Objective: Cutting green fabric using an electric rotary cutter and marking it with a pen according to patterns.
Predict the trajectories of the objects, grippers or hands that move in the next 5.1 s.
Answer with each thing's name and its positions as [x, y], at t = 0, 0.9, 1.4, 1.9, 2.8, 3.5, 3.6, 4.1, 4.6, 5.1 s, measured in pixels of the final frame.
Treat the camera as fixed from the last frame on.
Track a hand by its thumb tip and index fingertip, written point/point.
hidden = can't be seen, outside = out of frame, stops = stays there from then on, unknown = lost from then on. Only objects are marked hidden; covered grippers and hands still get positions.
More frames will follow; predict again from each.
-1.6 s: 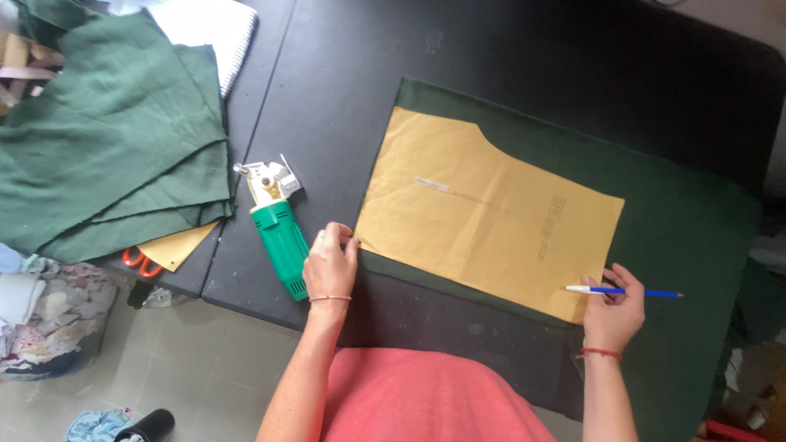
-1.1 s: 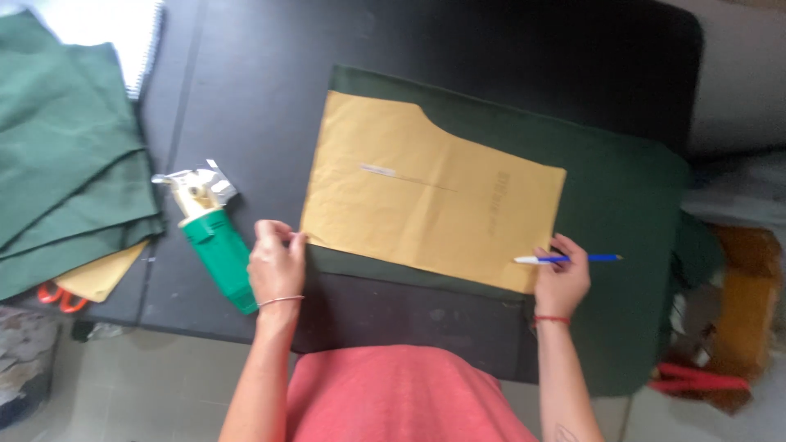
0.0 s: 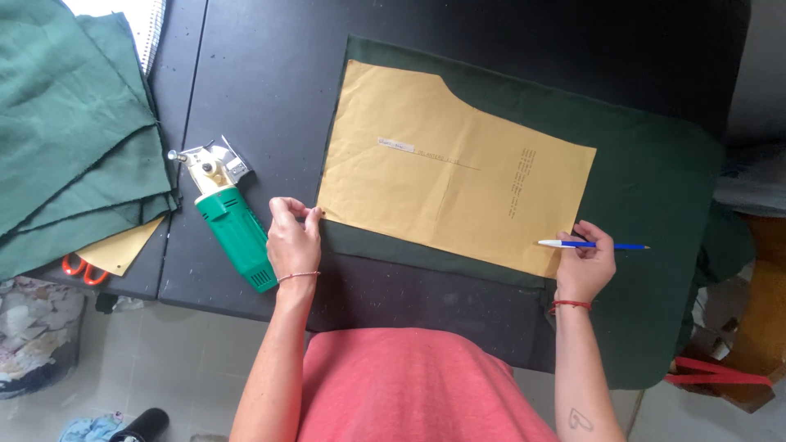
blue pen with white cap: [593, 244] [589, 245] [599, 211] [398, 65] [481, 111] [631, 185] [624, 193] [568, 297] [546, 266] [373, 218]
left hand: [315, 212]/[299, 211] [381, 206]/[385, 200] [417, 176]/[404, 137] [418, 163]/[379, 84] [394, 118]/[418, 62] [458, 127]/[475, 103] [529, 172]/[540, 155] [537, 246]/[583, 173] [425, 225]/[430, 222] [326, 216]/[328, 221]
right hand: [558, 234]/[581, 224] [557, 235]/[577, 224] [607, 196]/[592, 173] [372, 68]/[373, 59] [459, 97]/[462, 90] [608, 164]/[612, 160] [607, 171]/[613, 165] [567, 274]/[572, 262] [516, 251]/[517, 242] [346, 233]/[342, 227]

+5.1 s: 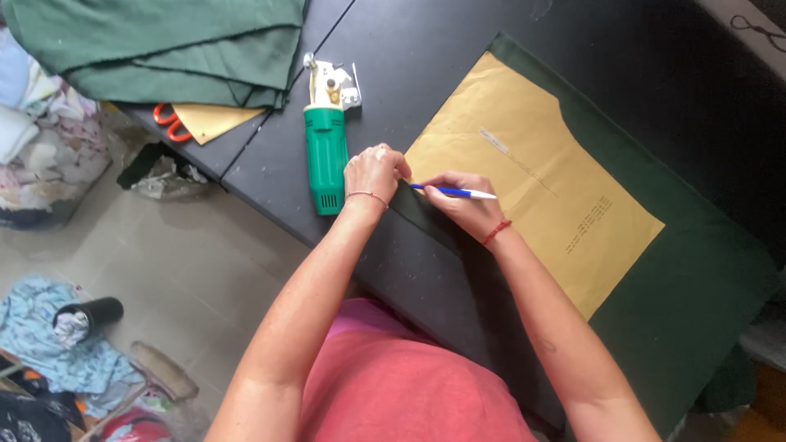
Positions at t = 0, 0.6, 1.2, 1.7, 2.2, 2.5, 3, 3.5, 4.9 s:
blue pen with white cap: [454, 192] [608, 312] [665, 339] stops
yellow paper pattern: [531, 184] [531, 184] [530, 192] [520, 183] outside outside outside stops
green electric rotary cutter: [328, 138] [328, 138] [328, 138] [328, 138] [330, 125] [453, 299] [544, 394] [584, 387] [722, 288]
left hand: [399, 177]/[401, 181] [396, 169]/[408, 177] [426, 174]/[414, 136] [420, 90]/[423, 83] outside [293, 95]/[294, 77] [541, 322]/[568, 318] [550, 319]/[574, 320] [522, 274]/[534, 274]
right hand: [427, 193]/[424, 186] [575, 307]/[568, 298] [644, 327]/[655, 337] [340, 212]/[366, 190] [314, 168]/[353, 132] [426, 318]/[461, 291] [525, 377]/[547, 391] [570, 368]/[586, 383] [708, 307]/[711, 285]

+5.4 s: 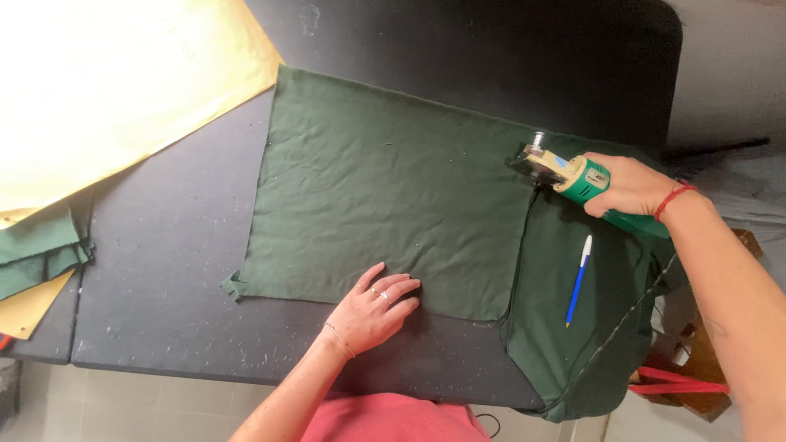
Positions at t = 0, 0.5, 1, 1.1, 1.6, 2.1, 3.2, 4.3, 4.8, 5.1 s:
green electric rotary cutter: [585, 182] [524, 156] [493, 147] [499, 148] [527, 169] [594, 281] [563, 325] [476, 307] [411, 298] [395, 287]
left hand: [401, 304]/[411, 305] [398, 305]/[406, 305] [334, 267]/[343, 260] [338, 250]/[350, 242] [410, 152]/[402, 112] [408, 175]/[403, 131] [470, 363]/[482, 335] [471, 362]/[482, 336] [452, 361]/[464, 349] [306, 323]/[310, 305]
right hand: [594, 213]/[576, 185] [537, 189]/[527, 165] [503, 183]/[495, 149] [509, 183]/[499, 152] [541, 206]/[533, 175] [579, 313]/[575, 284] [582, 356]/[560, 316] [490, 337]/[474, 292] [420, 331]/[419, 283] [406, 324]/[402, 274]

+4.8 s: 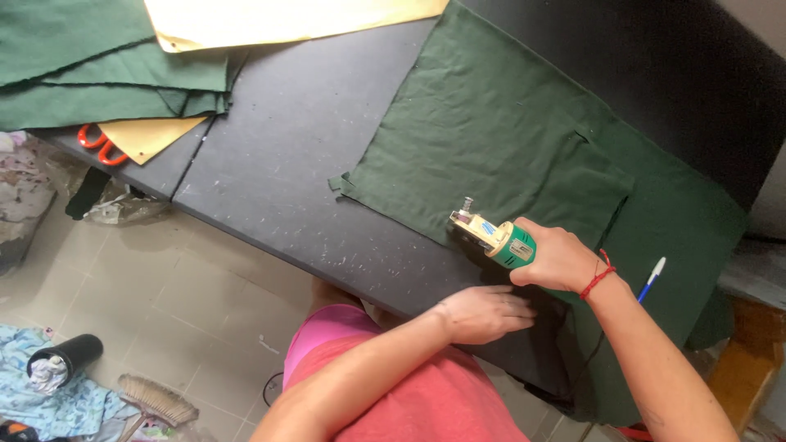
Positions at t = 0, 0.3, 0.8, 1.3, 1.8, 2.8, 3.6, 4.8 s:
green electric rotary cutter: [511, 246] [501, 232] [453, 203] [445, 199] [410, 178] [459, 215] [672, 243] [631, 149]
left hand: [512, 323]/[527, 315] [399, 240]/[413, 223] [382, 225]/[394, 214] [377, 221]/[390, 214] [374, 216]/[386, 213] [101, 219]/[104, 233] [527, 291]/[536, 288] [561, 164]/[576, 153]
right hand: [508, 279]/[511, 240] [497, 268]/[499, 226] [450, 238]/[456, 201] [442, 233]/[449, 196] [405, 212]/[415, 173] [432, 255]/[434, 233] [649, 269]/[669, 231] [641, 177]/[629, 146]

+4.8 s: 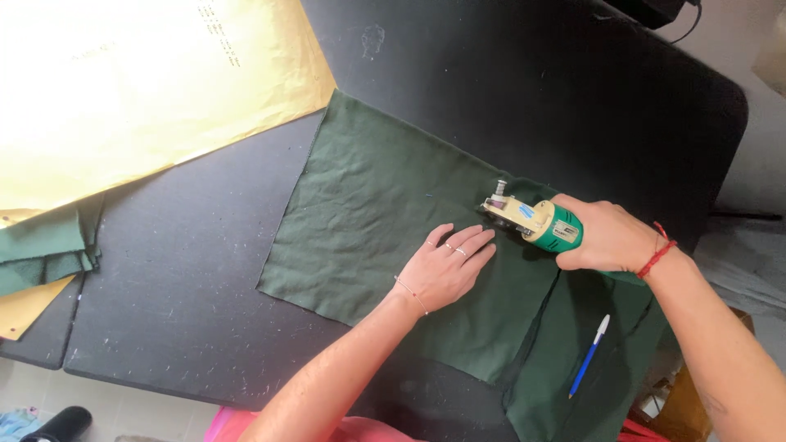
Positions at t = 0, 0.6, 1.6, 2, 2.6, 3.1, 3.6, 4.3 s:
green electric rotary cutter: [553, 228] [516, 214] [481, 191] [491, 175] [470, 155] [434, 139] [403, 125] [414, 128]
left hand: [477, 262]/[491, 249] [475, 264]/[486, 253] [396, 197]/[399, 176] [395, 199]/[398, 177] [390, 199]/[397, 182] [387, 197]/[394, 180] [385, 196]/[389, 182] [320, 98]/[317, 97]
right hand: [564, 265]/[552, 222] [512, 250]/[514, 206] [464, 224]/[483, 189] [487, 216]/[493, 171] [472, 193]/[469, 149] [436, 179]/[435, 134] [409, 166]/[405, 122] [417, 170]/[414, 124]

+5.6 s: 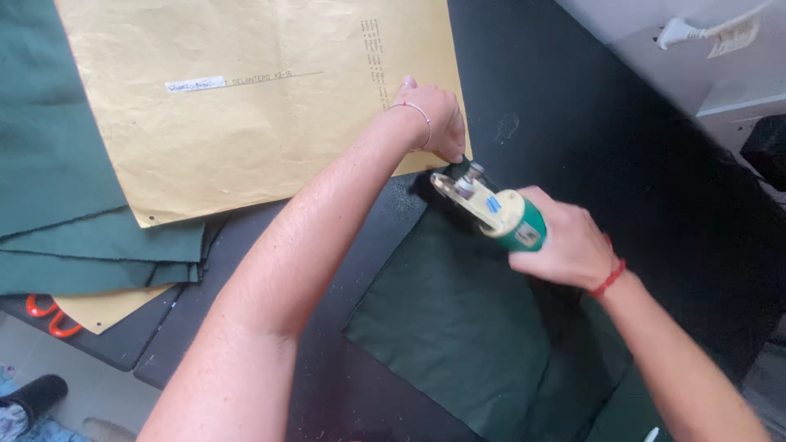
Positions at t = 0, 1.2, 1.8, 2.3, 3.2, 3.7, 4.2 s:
yellow paper pattern: [270, 92] [270, 92] [270, 92] [270, 92] [270, 92] [276, 100] [368, 187]
green electric rotary cutter: [513, 221] outside outside outside outside stops
large green fabric sheet: [614, 381] outside [533, 353] stops
green fabric shorts panel: [454, 331] [454, 331] [511, 329] [336, 332] [300, 355] [370, 344] [355, 355]
left hand: [462, 165]/[457, 155] [555, 292]/[576, 284] [434, 327]/[425, 309] [196, 368]/[214, 322] outside [193, 164]/[160, 117] [171, 218]/[177, 183]
right hand: [516, 261]/[513, 203] outside outside unknown

